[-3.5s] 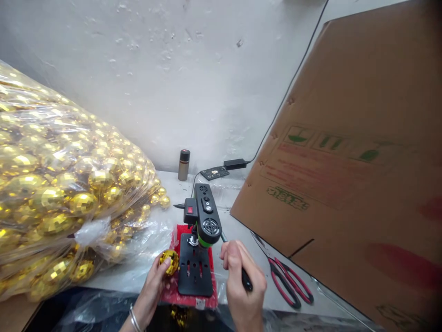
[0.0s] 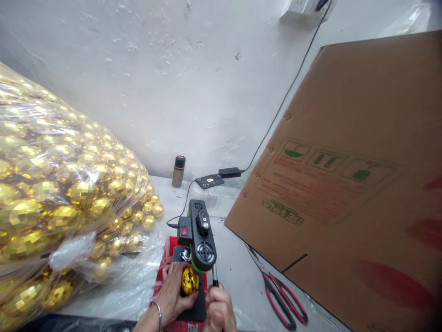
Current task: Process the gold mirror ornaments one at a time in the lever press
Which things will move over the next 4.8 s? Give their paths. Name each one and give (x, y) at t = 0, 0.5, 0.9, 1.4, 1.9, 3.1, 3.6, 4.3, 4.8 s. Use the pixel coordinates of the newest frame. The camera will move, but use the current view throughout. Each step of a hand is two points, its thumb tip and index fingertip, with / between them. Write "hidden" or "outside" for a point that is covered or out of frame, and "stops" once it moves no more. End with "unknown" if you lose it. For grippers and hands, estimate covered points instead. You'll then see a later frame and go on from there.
gold mirror ball ornament: hidden hidden hidden (141, 243) (151, 289) (189, 279) stops
metal press lever with black grip: (215, 284) (226, 270) (225, 273) (224, 276) (225, 275) (220, 281) (220, 281) (219, 282) (212, 285)
left hand: (191, 292)/(193, 269) (187, 300)/(189, 272) (147, 267)/(151, 257) (149, 245)/(143, 246) (152, 283)/(151, 277) (192, 290)/(188, 268) (191, 291)/(189, 269) (191, 289)/(189, 267) (193, 287)/(189, 266)
right hand: (222, 306)/(206, 318) (227, 276)/(217, 297) unknown

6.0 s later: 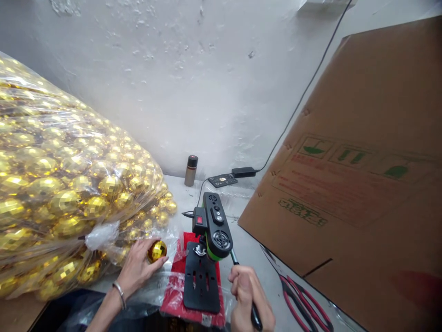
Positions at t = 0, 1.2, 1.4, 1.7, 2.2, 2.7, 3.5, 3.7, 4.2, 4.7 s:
gold mirror ball ornament: (157, 251) (200, 273) (201, 277) (201, 275) (204, 274) (204, 274) (204, 274) (205, 274) (204, 273) (201, 275)
metal press lever with black grip: (238, 267) (242, 263) (241, 263) (241, 262) (240, 263) (235, 274) (235, 275) (235, 275) (231, 275) (241, 263)
left hand: (164, 252)/(159, 241) (202, 285)/(197, 262) (206, 289)/(201, 265) (206, 287)/(202, 265) (207, 286)/(205, 267) (206, 287)/(205, 266) (207, 288)/(205, 268) (206, 288)/(205, 268) (206, 283)/(204, 267) (203, 290)/(203, 268)
right hand: (240, 275)/(232, 298) (245, 264)/(236, 286) (245, 266)/(237, 287) (249, 265)/(238, 290) (246, 270)/(233, 292) (243, 290)/(228, 308) (242, 296)/(224, 308) (243, 296)/(225, 307) (238, 299)/(221, 306) (243, 269)/(232, 283)

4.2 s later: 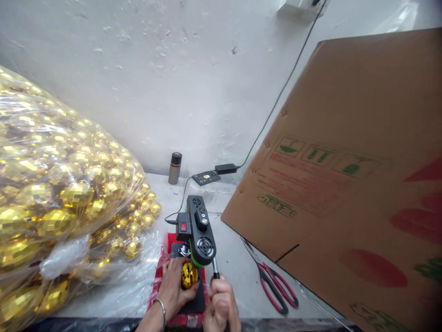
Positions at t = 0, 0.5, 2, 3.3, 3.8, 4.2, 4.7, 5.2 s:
gold mirror ball ornament: (133, 249) (133, 249) (179, 274) (189, 279) stops
metal press lever with black grip: (216, 277) (227, 267) (229, 269) (229, 268) (225, 270) (221, 275) stops
left hand: (192, 284)/(190, 267) (189, 291)/(189, 269) (185, 275)/(177, 260) (190, 293)/(187, 267) (194, 286)/(187, 264) stops
right hand: (224, 301)/(207, 311) (228, 273)/(218, 290) (230, 270)/(223, 294) (233, 271)/(221, 295) (230, 280)/(217, 304) (228, 290)/(215, 313) (229, 294)/(212, 313) (227, 297)/(211, 311)

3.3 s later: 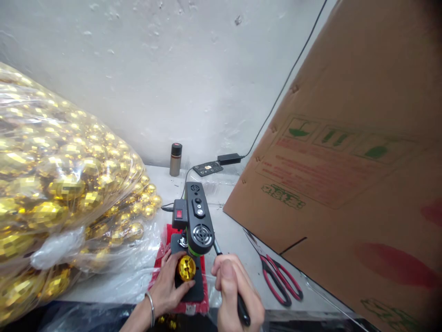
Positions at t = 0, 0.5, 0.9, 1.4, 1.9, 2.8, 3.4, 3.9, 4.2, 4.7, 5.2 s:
gold mirror ball ornament: hidden hidden hidden hidden hidden hidden hidden (137, 246) (157, 261) (184, 266) (188, 265)
metal press lever with black grip: (222, 259) (218, 262) (215, 266) (215, 267) (215, 268) (210, 271) (216, 262) (217, 263) (220, 261) (222, 262) (216, 267)
left hand: (189, 281)/(186, 256) (193, 274)/(186, 254) (192, 275)/(186, 255) (192, 276)/(187, 255) (192, 274)/(187, 254) (192, 272)/(187, 252) (144, 240)/(146, 235) (139, 241)/(139, 235) (158, 258)/(157, 249) (187, 273)/(184, 254) (192, 273)/(188, 258)
right hand: (226, 263)/(212, 287) (223, 272)/(208, 296) (222, 281)/(207, 304) (222, 285)/(204, 303) (221, 287)/(205, 301) (210, 293)/(201, 296) (217, 272)/(208, 291) (219, 272)/(209, 292) (221, 260)/(212, 285) (222, 266)/(213, 288) (222, 282)/(207, 298)

